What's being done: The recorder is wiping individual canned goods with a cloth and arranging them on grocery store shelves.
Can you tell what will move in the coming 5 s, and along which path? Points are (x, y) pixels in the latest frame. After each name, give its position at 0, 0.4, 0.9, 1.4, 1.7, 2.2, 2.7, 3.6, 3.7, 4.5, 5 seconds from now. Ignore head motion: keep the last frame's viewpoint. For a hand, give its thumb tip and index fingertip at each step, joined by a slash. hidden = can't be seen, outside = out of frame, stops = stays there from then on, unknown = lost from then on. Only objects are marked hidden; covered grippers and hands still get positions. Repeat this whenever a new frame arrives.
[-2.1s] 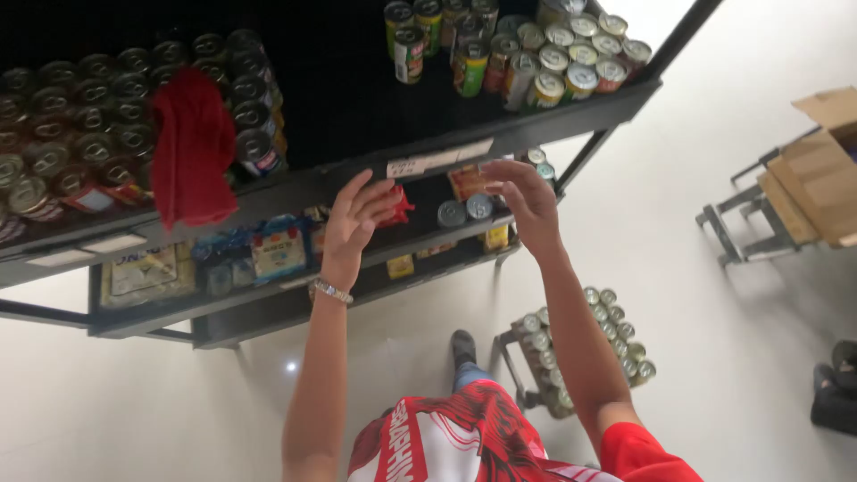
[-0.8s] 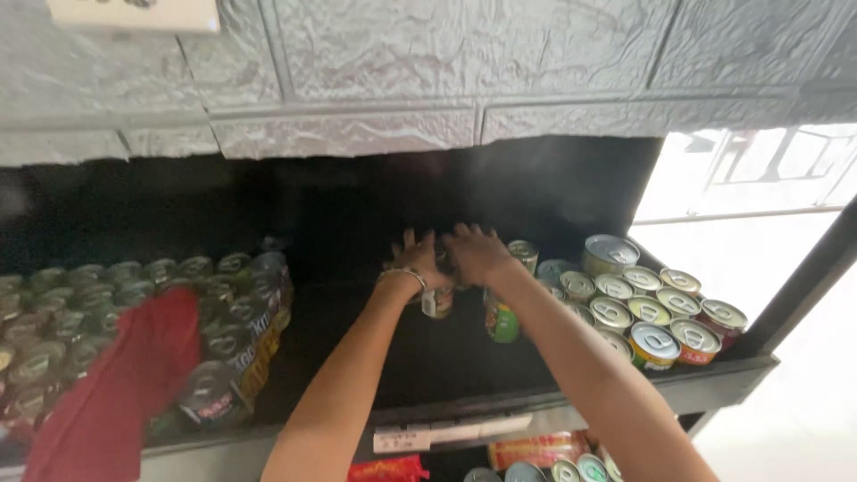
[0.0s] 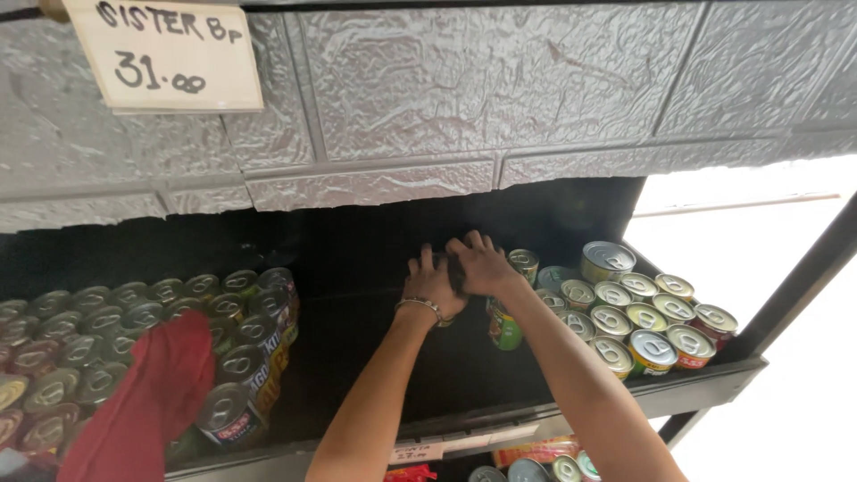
orange and green labeled can: hidden (428, 265) (421, 289) (413, 314) (381, 367) outside outside outside outside outside outside
white labeled can: (446, 305) (447, 299) (449, 301) (449, 338) (421, 412) outside outside outside outside outside outside
green labeled can: hidden (458, 266) (454, 270) (454, 301) (439, 349) outside hidden outside outside outside outside
left hand: (465, 299)/(443, 251) (459, 312)/(436, 252) (460, 318)/(437, 263) (461, 361)/(444, 312) (433, 424)/(413, 367) outside outside outside outside outside outside
right hand: (464, 283)/(451, 248) (466, 293)/(449, 249) (462, 291)/(446, 256) (456, 315)/(435, 289) (449, 366)/(416, 318) outside outside outside outside outside outside

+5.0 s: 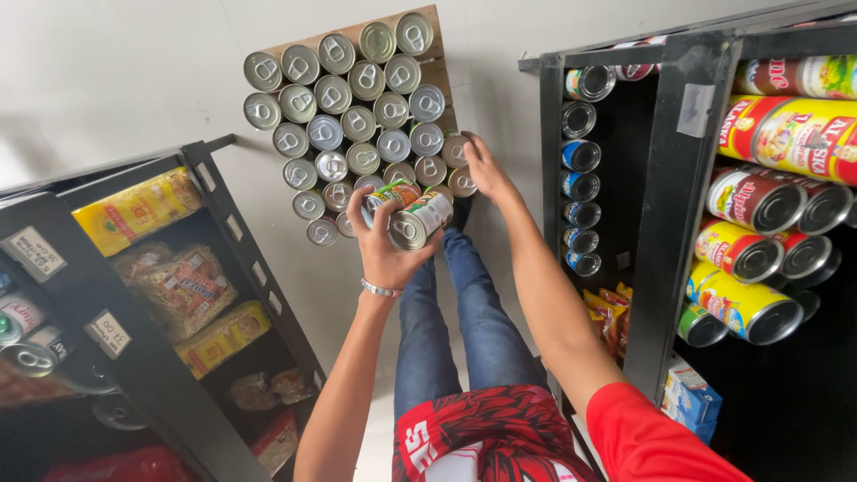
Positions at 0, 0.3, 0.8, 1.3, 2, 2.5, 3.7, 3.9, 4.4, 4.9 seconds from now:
orange and green labeled can: (388, 201) (379, 207) (381, 139) (401, 140) (433, 141) (423, 123) hidden hidden hidden hidden
white labeled can: (420, 220) (403, 227) (448, 163) (456, 146) (470, 150) (486, 155) stops
green labeled can: (457, 150) (426, 177) stops
green labeled can: (462, 182) (434, 204) stops
left hand: (438, 234)/(399, 204) (435, 237)/(397, 207) (390, 157)/(391, 132) (409, 157)/(380, 115) (439, 185)/(427, 133) (268, 223)/(245, 217) outside outside outside outside
right hand: (464, 144)/(463, 133) (467, 184)/(472, 140) (444, 185)/(465, 139) (446, 162)/(466, 132) (462, 137)/(454, 120) (436, 118)/(435, 111) outside/(210, 446) outside outside outside

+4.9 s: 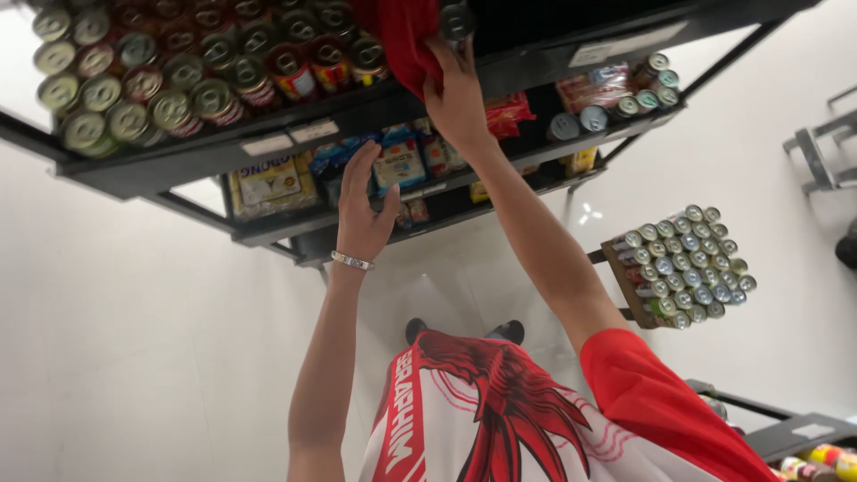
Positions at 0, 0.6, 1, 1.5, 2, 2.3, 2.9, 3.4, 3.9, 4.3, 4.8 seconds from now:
red cloth: (406, 40) (715, 265) (771, 323) (826, 345) (822, 321) (795, 324) (770, 304) (799, 303) (785, 299) (774, 298) (793, 317)
left hand: (394, 187)/(376, 147) (735, 261)/(727, 218) (762, 307)/(745, 275) (672, 296)/(659, 270) (795, 323)/(803, 316) (759, 326)/(756, 331) (740, 279)/(732, 258) (756, 291)/(770, 271) (775, 260)/(769, 258) (751, 243)/(757, 255) (748, 287)/(746, 282)
right hand: (432, 71)/(433, 36) (704, 267)/(718, 249) (800, 342)/(784, 331) (855, 363)/(829, 341) (821, 348)/(824, 338) (815, 351)/(822, 356) (793, 341)/(791, 324) (819, 348)/(829, 338) (823, 327)/(798, 307) (800, 317)/(784, 306) (826, 340)/(810, 331)

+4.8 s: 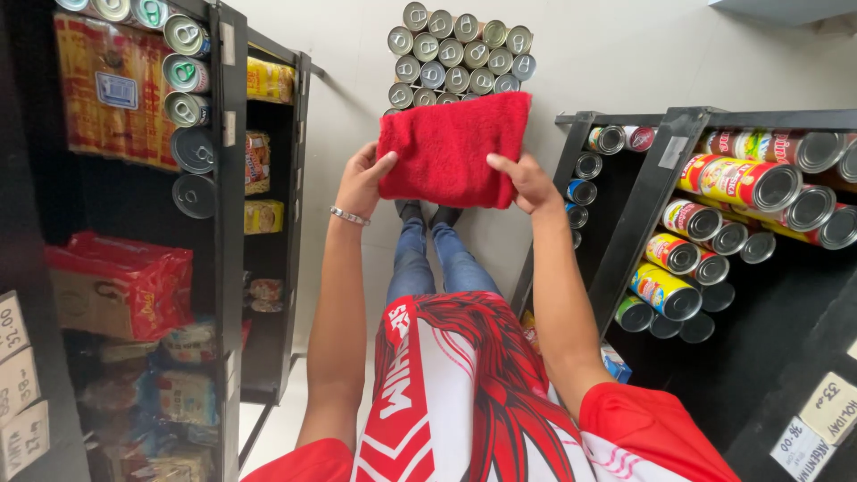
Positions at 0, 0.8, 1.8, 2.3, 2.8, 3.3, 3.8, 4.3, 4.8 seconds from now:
red cloth: (451, 150) (434, 160) (450, 164) (450, 166) (456, 171) (446, 184) (394, 180) (265, 251) (143, 345)
blue and white 555 tuna can: (385, 129) (385, 129) (385, 129) (385, 129) (381, 157) (370, 180) (312, 219) (229, 372) (145, 444)
left hand: (390, 155)/(392, 138) (381, 159)/(372, 134) (394, 135)/(382, 130) (469, 203)/(467, 167) (394, 171)/(363, 149) (381, 187)/(358, 174) (333, 237)/(293, 203) (217, 387)/(199, 333) (107, 466)/(95, 425)
right hand: (494, 151)/(484, 138) (493, 153)/(495, 122) (496, 138)/(513, 130) (486, 174)/(461, 173) (472, 160)/(470, 152) (451, 188)/(455, 171) (403, 191)/(393, 169) (296, 290)/(275, 266) (186, 371)/(146, 338)

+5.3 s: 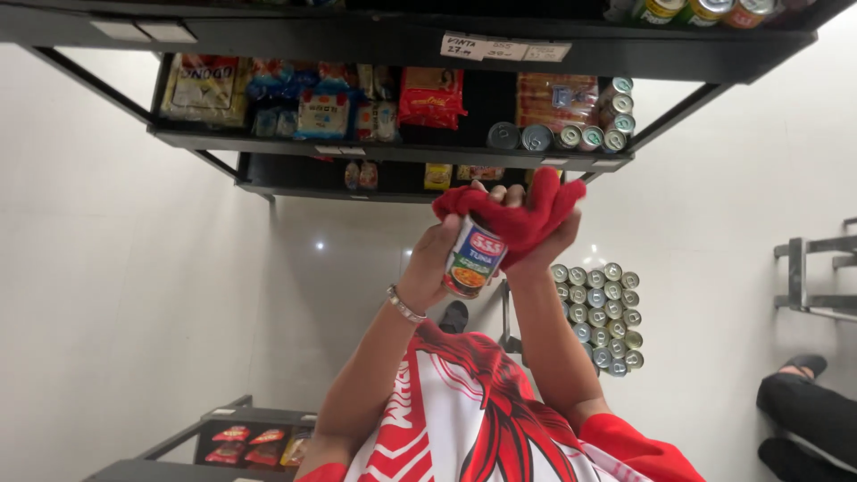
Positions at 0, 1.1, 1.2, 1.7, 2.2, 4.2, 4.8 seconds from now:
red cloth: (520, 217) (402, 145) (400, 143) (350, 176) (367, 217) (373, 121) (484, 166)
blue and white 555 tuna can: (474, 258) (378, 215) (377, 207) (308, 207) (353, 172) outside outside
left hand: (448, 219)/(482, 227) (338, 220)/(328, 142) (359, 204)/(354, 165) (326, 238)/(326, 178) (356, 198)/(379, 158) (344, 142)/(349, 123) (480, 145)/(501, 122)
right hand: (579, 215)/(522, 201) (428, 190)/(389, 177) (429, 188)/(388, 173) (381, 183)/(365, 171) (371, 181)/(359, 115) outside (538, 187)/(498, 157)

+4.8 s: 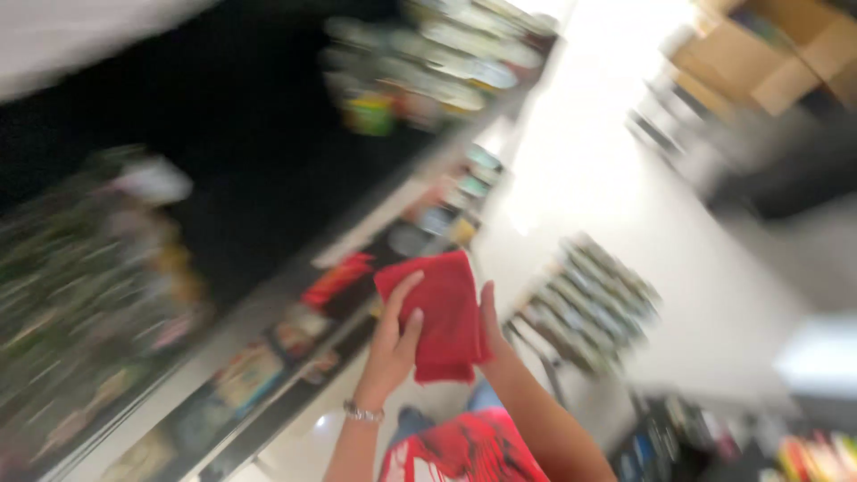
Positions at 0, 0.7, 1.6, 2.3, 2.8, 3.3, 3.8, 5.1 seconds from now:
red cloth: (437, 315) (654, 352) (651, 347) (672, 249) (585, 250) (458, 293) (410, 367) (429, 412)
blue and white 555 tuna can: hidden (602, 302) (623, 330) (613, 241) (578, 274) (509, 348) (443, 419) (382, 436)
left hand: (422, 314)/(420, 279) (597, 337)/(581, 321) (625, 330)/(609, 312) (626, 246)/(616, 231) (605, 277)/(560, 256) (518, 359)/(482, 339) (409, 451)/(402, 398) (390, 463)/(363, 419)
right hand: (490, 281)/(435, 284) (660, 353)/(645, 345) (665, 345)/(639, 340) (657, 274)/(678, 228) (605, 254)/(570, 251) (516, 296)/(482, 307) (465, 369)/(429, 379) (456, 412)/(414, 397)

